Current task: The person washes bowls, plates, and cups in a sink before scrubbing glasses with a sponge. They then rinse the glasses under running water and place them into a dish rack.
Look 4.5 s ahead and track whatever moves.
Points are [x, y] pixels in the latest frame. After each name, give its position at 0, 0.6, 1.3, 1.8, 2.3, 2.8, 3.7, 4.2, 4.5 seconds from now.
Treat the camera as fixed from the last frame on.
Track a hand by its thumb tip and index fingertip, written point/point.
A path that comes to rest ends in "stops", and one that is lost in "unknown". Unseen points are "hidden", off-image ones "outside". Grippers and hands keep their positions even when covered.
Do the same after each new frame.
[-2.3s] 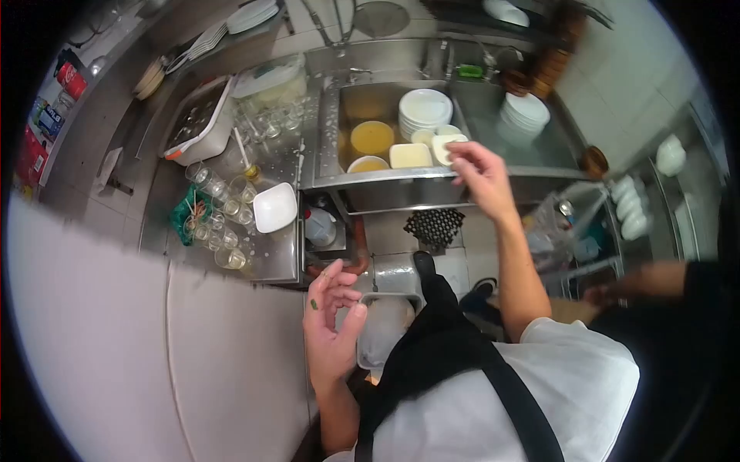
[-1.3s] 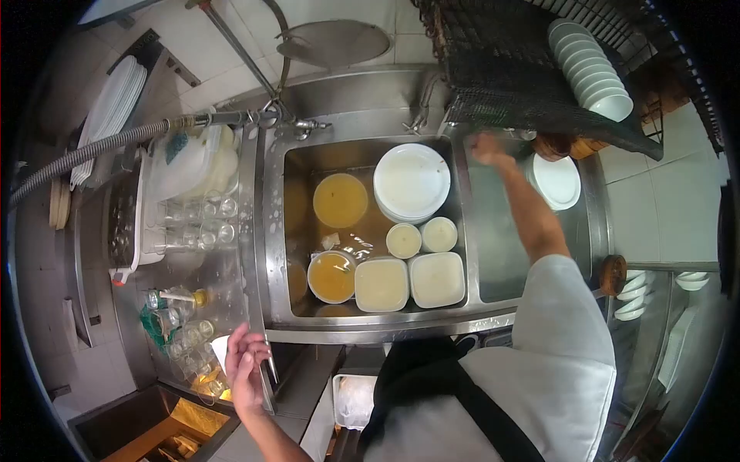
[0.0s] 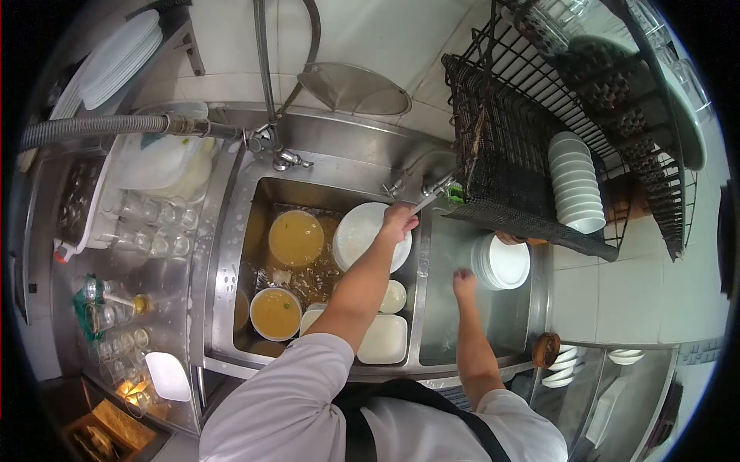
white square bowl: [169, 377] [169, 377] [169, 377] [169, 377] [168, 371] [242, 325] [325, 335] stops
left hand: [412, 204]/[412, 204] [410, 216]/[406, 206] [415, 187]/[429, 189] [397, 219]/[397, 216] [172, 388]/[167, 399] [226, 351]/[213, 336] [305, 338]/[305, 331] [308, 330]/[307, 306] [308, 331]/[299, 312]
right hand: [455, 273]/[456, 272] [442, 242]/[431, 234] [406, 195]/[403, 189] [408, 189]/[412, 179] [377, 272]/[379, 278] [399, 306]/[395, 306] [322, 317]/[307, 309] [430, 284]/[430, 278] [450, 320]/[444, 325]

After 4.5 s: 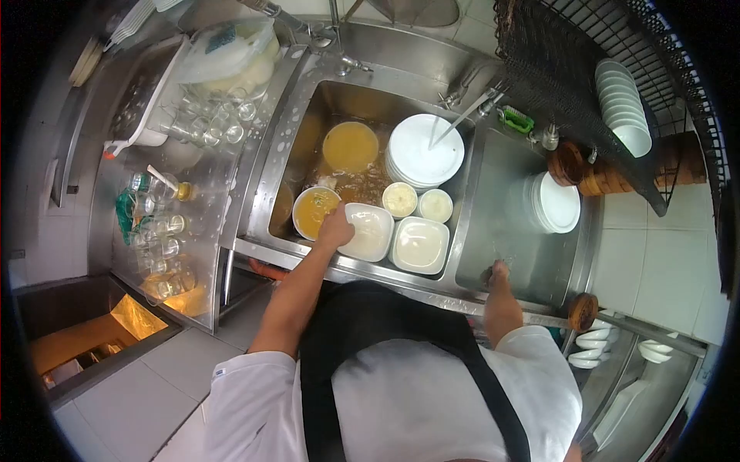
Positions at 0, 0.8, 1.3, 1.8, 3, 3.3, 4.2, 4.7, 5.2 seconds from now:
small glass with yellow dregs: [183, 192] [183, 192] [182, 191] [184, 184] [114, 210] [118, 214] [447, 137] [422, 158] [202, 188]
paper-wrapped straw: [162, 178] [162, 178] [162, 178] [142, 176] hidden hidden hidden hidden hidden
left hand: [347, 225]/[342, 206] [290, 194]/[291, 189] [170, 192]/[147, 182] [174, 189]/[141, 196] [93, 216]/[99, 205] [97, 211]/[108, 200] [453, 154]/[446, 131] [407, 157]/[417, 167] [176, 187]/[173, 182]
right hand: [494, 254]/[486, 259] [395, 231]/[393, 220] [280, 212]/[277, 202] [127, 167]/[132, 164] [314, 174]/[324, 151] [347, 188]/[362, 168] [497, 176]/[482, 174] [458, 161]/[461, 151] [199, 185]/[204, 178]

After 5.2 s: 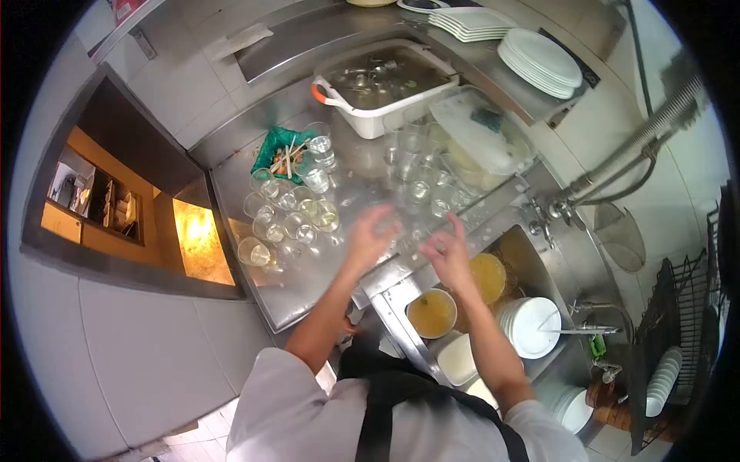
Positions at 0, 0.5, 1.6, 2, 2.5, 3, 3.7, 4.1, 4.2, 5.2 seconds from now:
tall clear glass: [314, 178] [317, 167] [375, 218] [390, 219] [380, 167] stops
tall clear glass: [320, 146] [320, 146] [327, 151] [326, 137] [337, 143] [337, 141] [339, 147] stops
left hand: [398, 223]/[391, 211] [324, 173]/[314, 172] [308, 128]/[306, 140] [308, 114]/[317, 126] [346, 151]/[324, 128] [347, 150]/[325, 127] [267, 229]/[246, 212] [263, 238]/[242, 225] [263, 232]/[240, 218] [262, 225]/[263, 222]
right hand: [424, 249]/[433, 248] [359, 156]/[360, 137] [365, 184]/[366, 189] [383, 216]/[403, 197] [366, 181]/[396, 157] [383, 191]/[396, 182] [306, 225]/[308, 213] [318, 224]/[312, 222] [315, 221]/[307, 221] [321, 223]/[313, 218]

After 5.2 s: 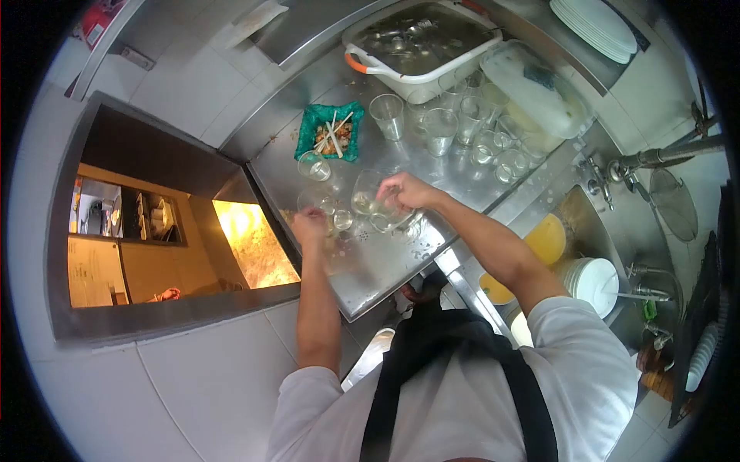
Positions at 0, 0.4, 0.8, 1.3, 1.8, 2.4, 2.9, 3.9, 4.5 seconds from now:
bunch of clear glasses: [382, 201] [391, 182] [448, 191] [459, 187] stops
bunch of clear glasses: [321, 216] [322, 203] [383, 199] [425, 224] [428, 220] [428, 220] [426, 219] [427, 217] [418, 219]
short clear glass: [314, 166] [314, 166] [314, 166] [314, 166] [323, 174] [375, 172] [386, 207] [393, 210] [393, 210]
left hand: [320, 214]/[320, 210] [308, 202]/[310, 197] [376, 203]/[378, 195] [420, 231]/[430, 230] [327, 172]/[310, 164] [373, 170]/[364, 159] [397, 219]/[377, 190] [391, 213]/[365, 199] [571, 297]/[567, 304]
right hand: [389, 205]/[379, 200] [401, 189]/[397, 178] [459, 202]/[447, 192] [469, 196]/[455, 173] [521, 207]/[526, 182] [557, 293]/[566, 283] [447, 270]/[438, 254] [475, 260]/[470, 251] [576, 383]/[573, 382]

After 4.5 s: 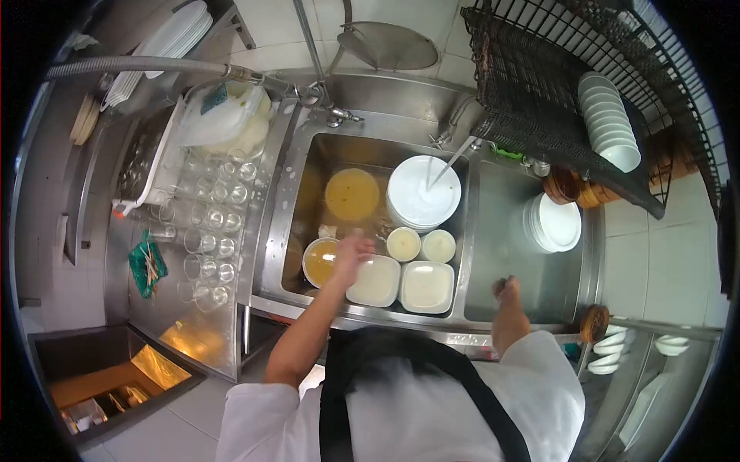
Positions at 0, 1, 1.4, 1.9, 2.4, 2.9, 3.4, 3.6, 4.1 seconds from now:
pale food chunk: [327, 231] [327, 231] [327, 231] [327, 231] [327, 231] [265, 231] [165, 231] [117, 256] hidden
left hand: [359, 233]/[366, 240] [351, 214]/[355, 215] [363, 216]/[368, 217] [364, 225]/[369, 224] [371, 231]/[368, 229] [336, 231]/[332, 231] [167, 233]/[159, 230] [130, 256]/[118, 256] [369, 232]/[371, 230]
right hand: [508, 273]/[502, 276] [511, 139]/[511, 135] [492, 133]/[493, 129] [441, 135]/[433, 142] [436, 157]/[452, 150] [461, 208]/[481, 190] stops

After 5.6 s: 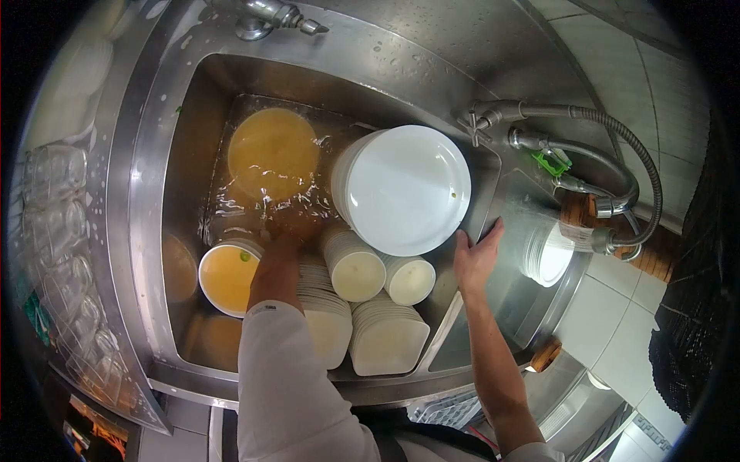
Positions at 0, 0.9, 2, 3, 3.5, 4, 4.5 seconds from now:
food scraps with green leaf: hidden hidden hidden hidden [243, 305] [248, 424] [255, 406]
left hand: [312, 223]/[308, 217] [313, 223]/[309, 219] [317, 216]/[314, 215] [320, 211]/[316, 212] [222, 351]/[222, 344] [242, 434]/[243, 431] [239, 432]/[237, 434]
right hand: [464, 232]/[500, 217] [465, 232]/[502, 218] [464, 232]/[500, 218] [467, 234]/[497, 219] [466, 239]/[494, 228] [457, 230]/[488, 218] [454, 222]/[485, 211]

